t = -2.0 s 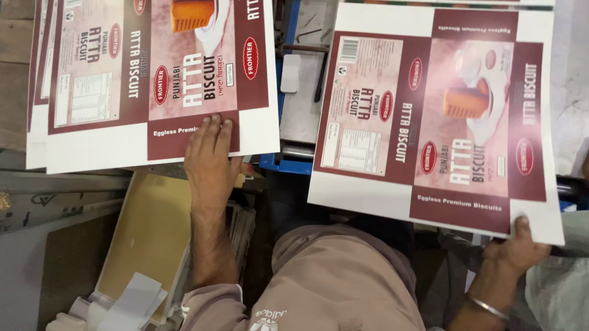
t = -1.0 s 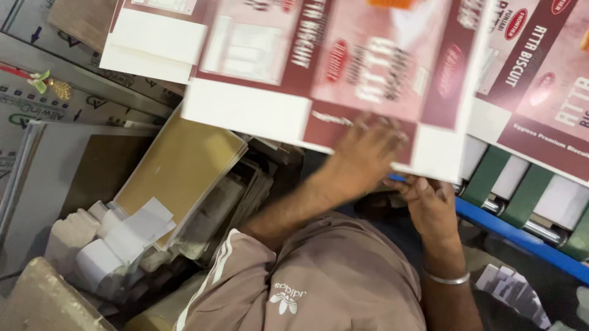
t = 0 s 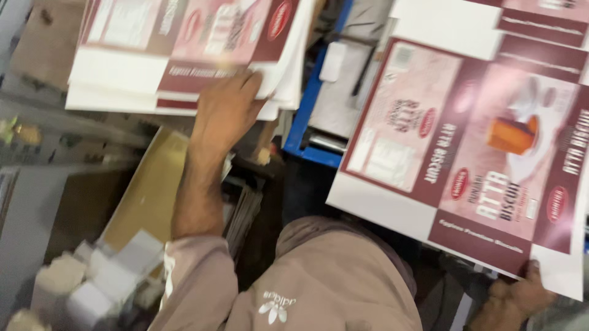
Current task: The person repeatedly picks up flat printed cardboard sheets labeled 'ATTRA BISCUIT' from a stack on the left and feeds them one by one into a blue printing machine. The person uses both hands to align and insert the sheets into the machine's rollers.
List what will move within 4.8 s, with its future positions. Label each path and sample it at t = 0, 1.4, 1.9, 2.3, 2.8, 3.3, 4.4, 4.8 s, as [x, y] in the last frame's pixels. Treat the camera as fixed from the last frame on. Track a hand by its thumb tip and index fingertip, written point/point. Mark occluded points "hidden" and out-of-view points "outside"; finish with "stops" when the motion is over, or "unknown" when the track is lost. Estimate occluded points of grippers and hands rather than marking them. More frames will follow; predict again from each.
printed biscuit carton sheet: [469, 156] [534, 59] [534, 59] [534, 59] hidden hidden hidden hidden
printed biscuit carton sheet: [189, 41] [312, 63] [468, 88] [470, 143] [483, 110] [490, 67] [490, 67] hidden
printed biscuit carton sheet: hidden [234, 24] [234, 24] [228, 23] [238, 30] [230, 31] [478, 117] [472, 141]
left hand: [263, 101]/[260, 75] [357, 187]/[360, 156] [270, 142]/[269, 114] [266, 133]/[271, 119] [259, 137]/[266, 120] [243, 150]/[253, 119] [266, 127]/[271, 107] [264, 129]/[270, 116]
right hand: [536, 262]/[554, 252] [371, 181]/[366, 164] [539, 193]/[562, 184] [533, 251]/[552, 241] [552, 209]/[566, 200] [440, 185]/[433, 175] [553, 222]/[572, 214] [540, 252]/[562, 240]

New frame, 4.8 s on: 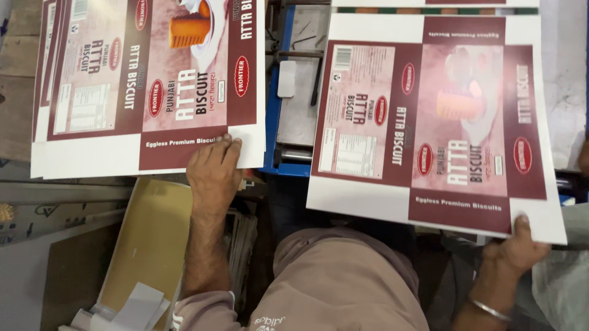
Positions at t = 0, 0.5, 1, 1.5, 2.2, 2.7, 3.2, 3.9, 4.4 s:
printed biscuit carton sheet: [434, 127] [434, 79] [433, 51] [433, 51] [433, 51] hidden hidden hidden hidden
printed biscuit carton sheet: [155, 74] [155, 71] [207, 82] [383, 96] [429, 129] [434, 81] [421, 47] [439, 25] [439, 25]
printed biscuit carton sheet: hidden hidden [73, 86] [73, 86] [150, 73] [153, 72] [141, 77] [153, 76] [405, 73]
left hand: [234, 153]/[236, 140] [237, 163]/[240, 143] [277, 159]/[277, 142] [273, 169]/[259, 139] [233, 151]/[233, 135] [238, 157]/[235, 139] [210, 162]/[202, 133] [203, 138]/[203, 119] [266, 163]/[249, 133]
right hand: [520, 220]/[537, 204] [484, 160]/[484, 155] [372, 181]/[362, 165] [485, 166]/[496, 154] [511, 221]/[525, 209] [484, 164]/[479, 161] [429, 137]/[449, 115] [363, 150]/[358, 131] [483, 155]/[497, 145]

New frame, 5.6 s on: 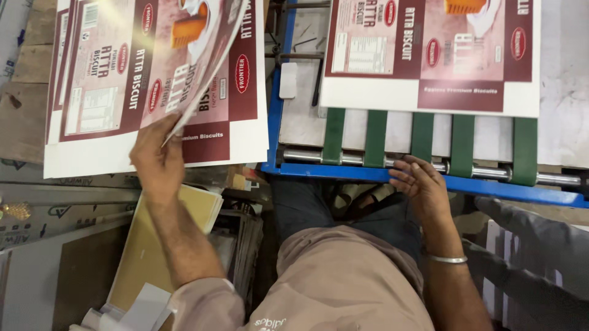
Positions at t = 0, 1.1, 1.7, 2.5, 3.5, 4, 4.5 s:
printed biscuit carton sheet: [147, 69] [444, 121] [444, 80] [466, 47] hidden hidden hidden
printed biscuit carton sheet: [235, 106] [160, 81] [167, 80] [273, 91] [443, 116] [438, 71] [442, 48]
printed biscuit carton sheet: hidden hidden hidden [104, 90] [161, 79] [164, 75] [225, 75]
left hand: [177, 127]/[174, 111] [236, 164]/[239, 138] [242, 163]/[245, 140] [355, 201]/[348, 162] [240, 158]/[242, 138] [246, 164]/[243, 141] [296, 159]/[299, 139]
right hand: [414, 164]/[404, 156] [534, 214]/[544, 203] [507, 152]/[513, 148] [375, 165]/[373, 152] [529, 212]/[545, 194] [468, 158]/[464, 156] [372, 179]/[362, 163]

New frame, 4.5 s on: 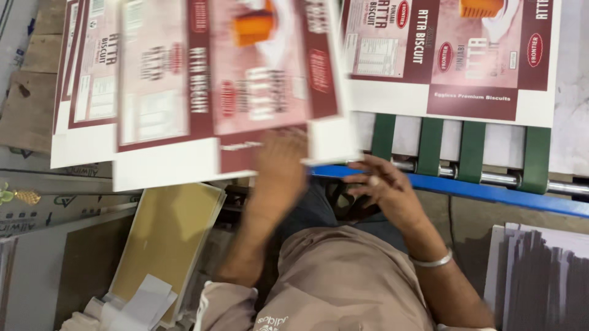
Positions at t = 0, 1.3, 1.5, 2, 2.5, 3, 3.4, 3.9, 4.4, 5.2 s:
printed biscuit carton sheet: [230, 78] [444, 116] [447, 94] [459, 48] [459, 48] hidden hidden hidden hidden hidden
printed biscuit carton sheet: [92, 74] [166, 69] [171, 72] [174, 72] [265, 79] [454, 93] [445, 134] [458, 87] [431, 58] hidden
printed biscuit carton sheet: hidden hidden hidden hidden [106, 79] [106, 79] [165, 72] [175, 72] [183, 87] [423, 85]
left hand: [300, 160]/[303, 140] [243, 158]/[244, 136] [248, 159]/[248, 137] [231, 157]/[230, 135] [348, 190]/[345, 158] [252, 157]/[252, 130] [244, 158]/[240, 130] [242, 161]/[246, 136] [256, 143]/[257, 118] [252, 137]/[251, 116]
right hand: [376, 182]/[367, 166] [538, 207]/[550, 199] [532, 175]/[540, 171] [430, 178]/[422, 170] [363, 163]/[353, 152] [555, 178]/[575, 178] [535, 230]/[548, 212] [525, 170]/[531, 163] [402, 171]/[393, 157] [552, 176]/[554, 166]

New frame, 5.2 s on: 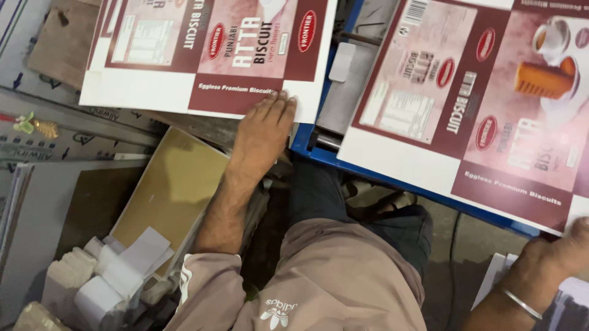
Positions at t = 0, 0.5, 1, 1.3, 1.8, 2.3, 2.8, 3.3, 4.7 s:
printed biscuit carton sheet: [479, 101] [488, 148] [502, 105] [490, 78] [490, 78] hidden hidden hidden hidden
printed biscuit carton sheet: [207, 46] [214, 40] [213, 42] [203, 50] [349, 76] [480, 123] [482, 151] [496, 99] hidden
printed biscuit carton sheet: hidden hidden hidden hidden [154, 71] [220, 60] [214, 42] [208, 37] [493, 139]
left hand: [285, 120]/[290, 98] [280, 132]/[282, 108] [274, 142]/[279, 117] [238, 97]/[241, 77] [373, 183]/[370, 143] [266, 106]/[269, 90] [266, 118]/[269, 99] [273, 124]/[273, 100] [283, 88]/[279, 58]
right hand: [579, 218]/[583, 208] [553, 276]/[574, 263] [546, 202]/[544, 196] [470, 190]/[461, 179] [451, 160]/[461, 140] [579, 244]/[588, 238] [569, 273]/[576, 270] [579, 192]/[574, 185] [586, 243]/outside

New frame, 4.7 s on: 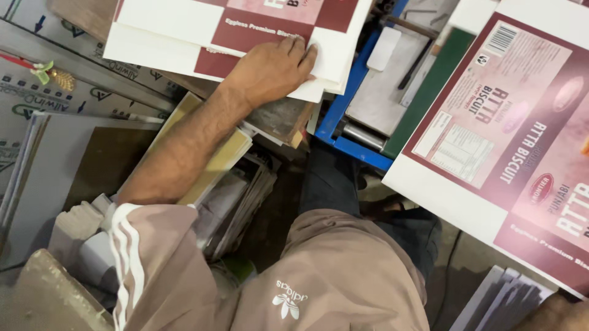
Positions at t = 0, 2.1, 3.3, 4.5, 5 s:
printed biscuit carton sheet: [515, 156] outside hidden hidden hidden
printed biscuit carton sheet: [244, 28] [330, 44] [508, 108] hidden hidden
printed biscuit carton sheet: hidden hidden [221, 11] [492, 106] [481, 164]
left hand: [311, 76]/[311, 44] [242, 141]/[240, 110] [286, 133]/[293, 108] [292, 129]/[288, 93] [271, 118]/[282, 102]
right hand: outside [405, 106]/[414, 92] [580, 229]/[584, 219] [563, 230]/[588, 232] [537, 282]/[563, 276]

